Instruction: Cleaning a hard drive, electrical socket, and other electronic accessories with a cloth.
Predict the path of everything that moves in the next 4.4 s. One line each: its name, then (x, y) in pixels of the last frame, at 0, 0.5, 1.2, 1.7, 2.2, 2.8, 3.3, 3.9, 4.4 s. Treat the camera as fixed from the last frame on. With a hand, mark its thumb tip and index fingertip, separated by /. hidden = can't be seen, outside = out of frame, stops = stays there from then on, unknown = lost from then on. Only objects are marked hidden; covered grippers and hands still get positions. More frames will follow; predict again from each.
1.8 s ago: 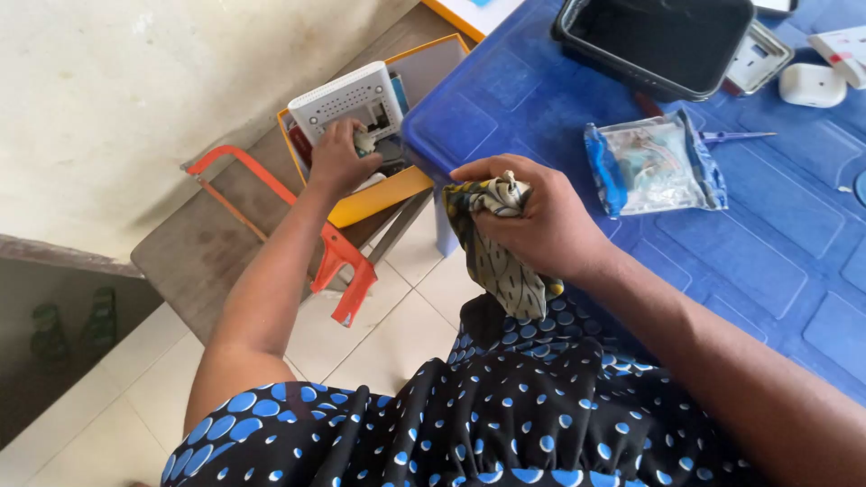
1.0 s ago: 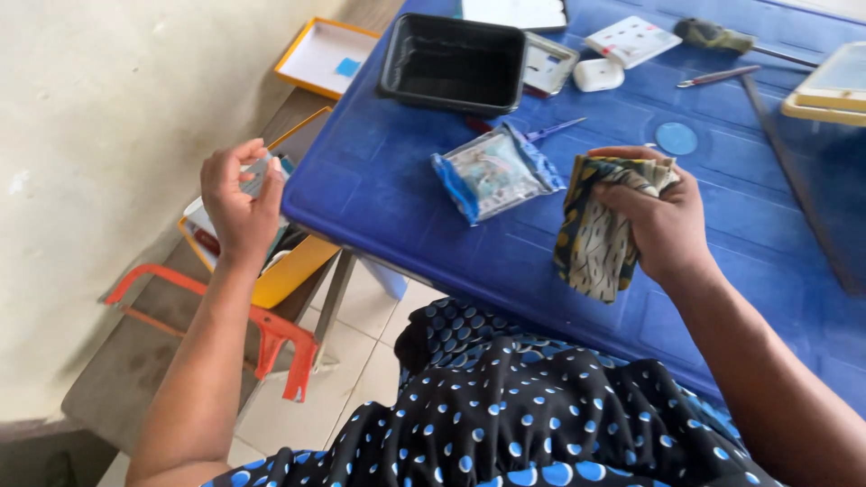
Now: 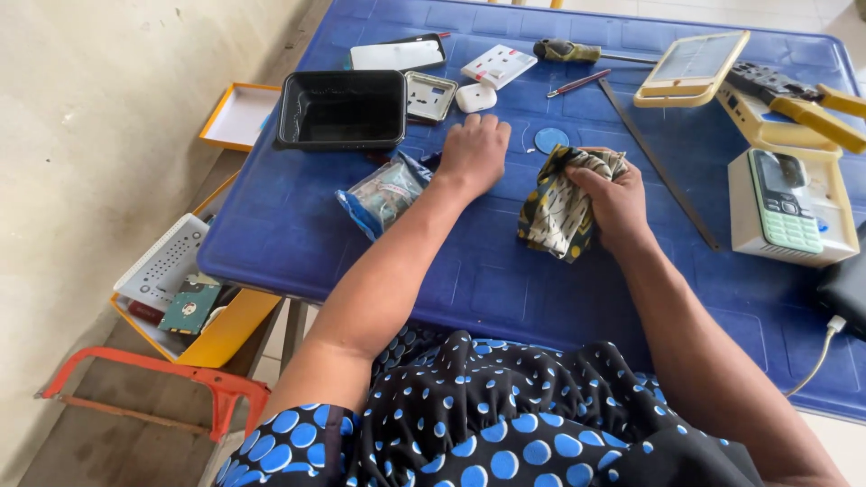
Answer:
patterned cleaning cloth: (563, 203) (565, 205) (585, 195) (578, 200) (564, 205) (571, 205) (578, 204) (568, 210) (571, 204)
small blue screwdriver: (430, 158) hidden hidden (516, 158) (551, 152) (563, 156) (563, 159) (544, 150) (557, 124)
left hand: (493, 143)/(496, 141) (481, 154)/(469, 134) (480, 130)/(484, 131) (533, 119)/(542, 112) (556, 130)/(557, 125) (568, 137)/(565, 133) (570, 138)/(568, 132) (544, 109)/(551, 99) (564, 134)/(573, 129)
right hand: (570, 168)/(569, 156) (573, 168)/(573, 157) (604, 160)/(591, 156) (593, 164)/(585, 158) (557, 174)/(567, 149) (577, 158)/(567, 154) (584, 157)/(569, 154) (569, 166)/(551, 159) (573, 162)/(564, 152)

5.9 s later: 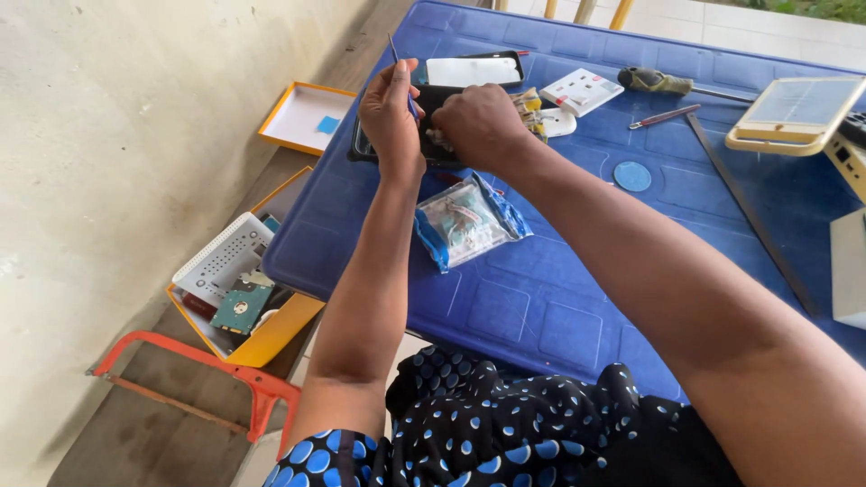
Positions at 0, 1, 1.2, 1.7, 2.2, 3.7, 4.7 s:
patterned cleaning cloth: (528, 114) (425, 111) (423, 114) (440, 95) (439, 104) (682, 207) (674, 210)
small blue screwdriver: (405, 84) (392, 79) (393, 79) (400, 86) (408, 83) (660, 170) (639, 157)
left hand: (399, 63)/(415, 63) (386, 67)/(403, 64) (387, 69)/(404, 65) (391, 67)/(406, 67) (400, 70)/(416, 70) (645, 180)/(668, 170) (619, 167)/(645, 154)
right hand: (461, 135)/(453, 133) (435, 120)/(421, 100) (430, 122)/(425, 106) (442, 108)/(442, 86) (440, 115)/(441, 99) (708, 169)/(727, 160) (694, 182)/(701, 156)

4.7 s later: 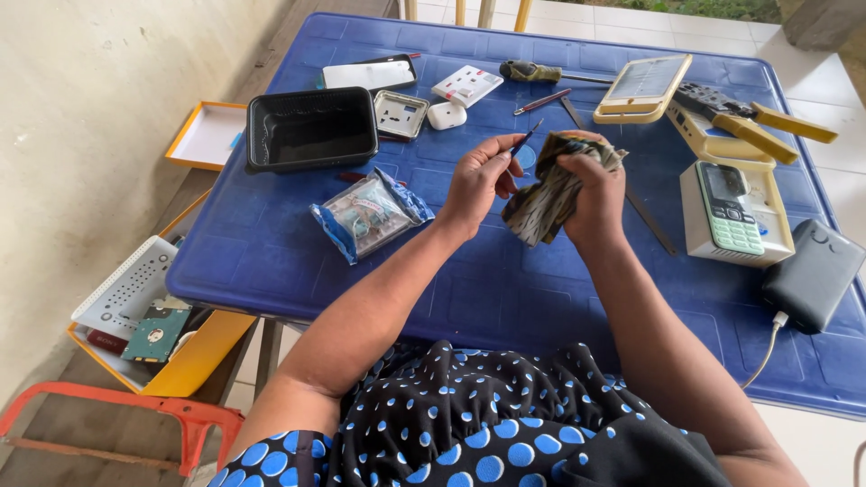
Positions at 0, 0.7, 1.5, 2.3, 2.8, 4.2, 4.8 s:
patterned cleaning cloth: (555, 187) (541, 187) (539, 191) (529, 195) (529, 193) (540, 184) (538, 185)
small blue screwdriver: (522, 142) (524, 139) (507, 124) (491, 127) (496, 137) stops
left hand: (507, 153)/(527, 140) (518, 162)/(532, 133) (511, 144)/(512, 123) (497, 125)/(493, 125) (511, 138)/(497, 144) (495, 127)/(481, 137) (506, 132)/(495, 138)
right hand: (566, 160)/(569, 136) (530, 169)/(535, 151) (524, 177)/(528, 155) (507, 188)/(513, 167) (507, 186)/(512, 161) (525, 167)/(537, 151) (524, 174)/(529, 156)

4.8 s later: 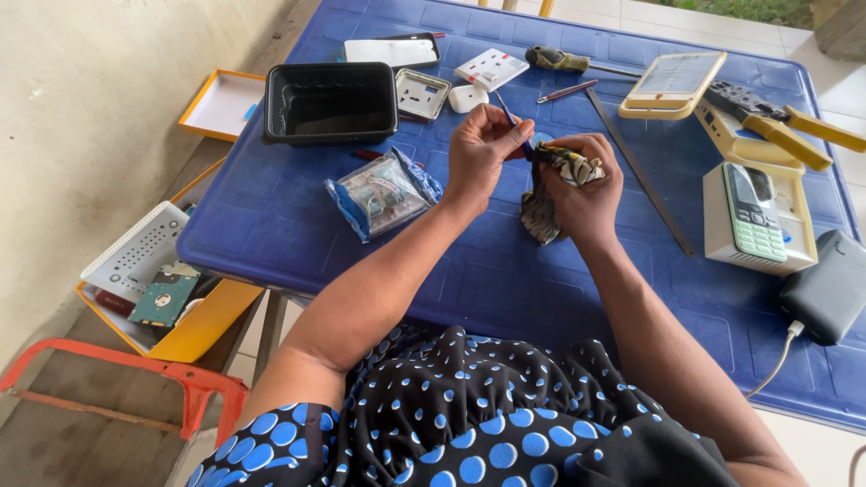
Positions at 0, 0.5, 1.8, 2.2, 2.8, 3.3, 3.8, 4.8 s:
patterned cleaning cloth: (558, 179) (550, 175) (276, 250) (360, 209) (568, 168) (565, 161) (477, 216) (489, 172)
small blue screwdriver: (516, 127) (420, 91) (158, 265) (177, 280) hidden hidden hidden hidden
socket in blue and clear plastic packet: (382, 192) (382, 192) (382, 192) (382, 192) (382, 192) (400, 194) stops
left hand: (528, 123)/(516, 128) (437, 102)/(430, 92) (162, 274)/(158, 266) (185, 289)/(172, 279) (340, 217)/(321, 184) (407, 235)/(390, 179) (401, 228)/(389, 177) (401, 228)/(386, 179)
right hand: (543, 167)/(551, 149) (529, 171)/(544, 148) (243, 262)/(249, 241) (336, 209)/(333, 187) (551, 155)/(571, 139) (555, 168)/(569, 157) (478, 233)/(473, 209) (488, 182)/(486, 158)

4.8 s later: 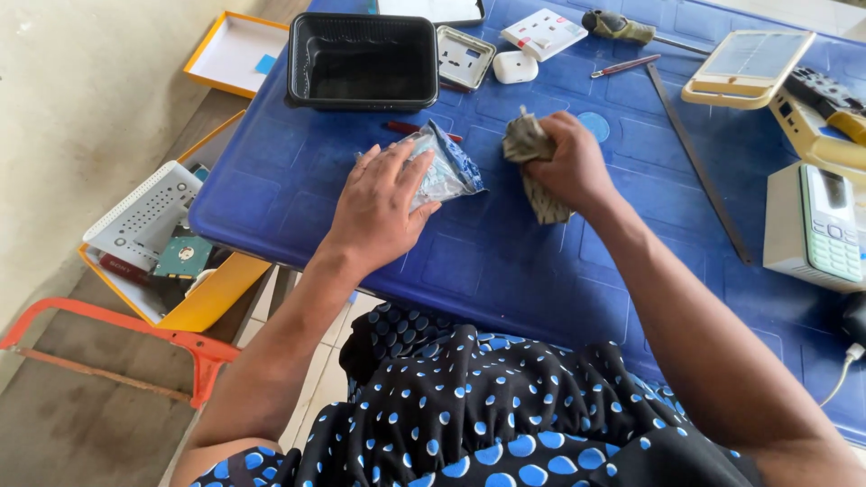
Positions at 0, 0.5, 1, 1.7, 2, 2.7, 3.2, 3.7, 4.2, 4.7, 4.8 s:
patterned cleaning cloth: (530, 152) (495, 252) (580, 190) (471, 294) (585, 280) (470, 251) (484, 174) (407, 304) (616, 132) (580, 226) (574, 269)
socket in blue and clear plastic packet: (436, 165) (435, 164) (441, 166) (438, 166) (439, 166) (408, 137) stops
left hand: (436, 204)/(425, 151) (434, 199)/(425, 147) (439, 206)/(431, 151) (436, 201)/(429, 151) (435, 203)/(428, 151) (406, 173)/(383, 120) (402, 173)/(377, 118) (399, 169)/(376, 118) (402, 171)/(379, 119) (406, 170)/(386, 118) (409, 170)/(389, 119)
right hand: (528, 162)/(529, 136) (507, 273)/(483, 240) (577, 199)/(581, 169) (481, 325)/(450, 288) (584, 300)/(560, 265) (472, 270)/(458, 241) (489, 186)/(481, 159) (426, 315)/(389, 292) (610, 126)/(617, 108) (588, 240)/(566, 210) (579, 280)/(554, 250)

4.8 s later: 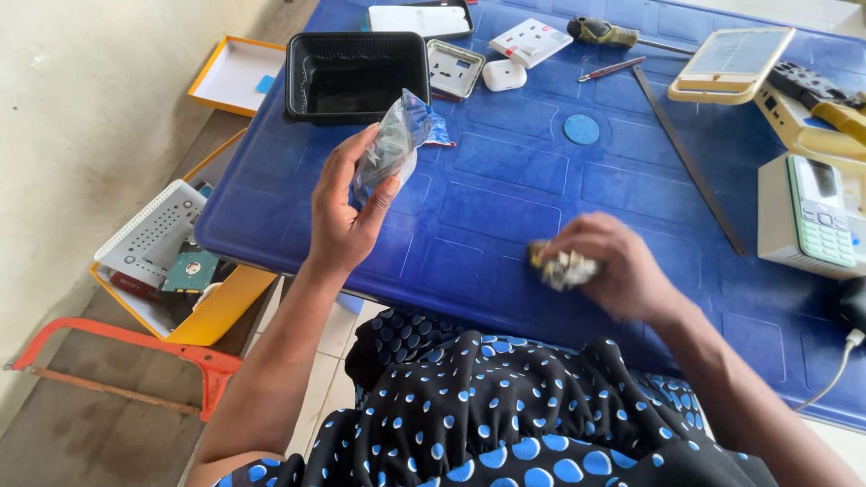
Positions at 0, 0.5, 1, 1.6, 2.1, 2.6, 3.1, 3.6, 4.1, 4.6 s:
patterned cleaning cloth: (566, 266) (665, 229) (651, 261) (605, 195) (448, 184) (407, 176) (405, 302) (610, 182) (589, 169) (547, 200)
socket in blue and clear plastic packet: (394, 146) (397, 147) (395, 146) (393, 144) (374, 139) (355, 134) (346, 128) (506, 110) (556, 125) (565, 126)
left hand: (397, 179)/(375, 131) (401, 180)/(380, 130) (399, 176)/(378, 128) (395, 176)/(373, 130) (377, 177)/(345, 126) (367, 181)/(327, 130) (352, 168)/(316, 120) (466, 114)/(484, 89) (544, 117)/(560, 105) (542, 125)/(570, 138)
right hand: (572, 277)/(545, 249) (648, 236)/(645, 205) (643, 273)/(635, 245) (597, 198)/(598, 175) (458, 191)/(449, 174) (415, 189)/(400, 167) (421, 305)/(378, 294) (599, 202)/(592, 164) (586, 181)/(589, 136) (558, 209)/(542, 165)

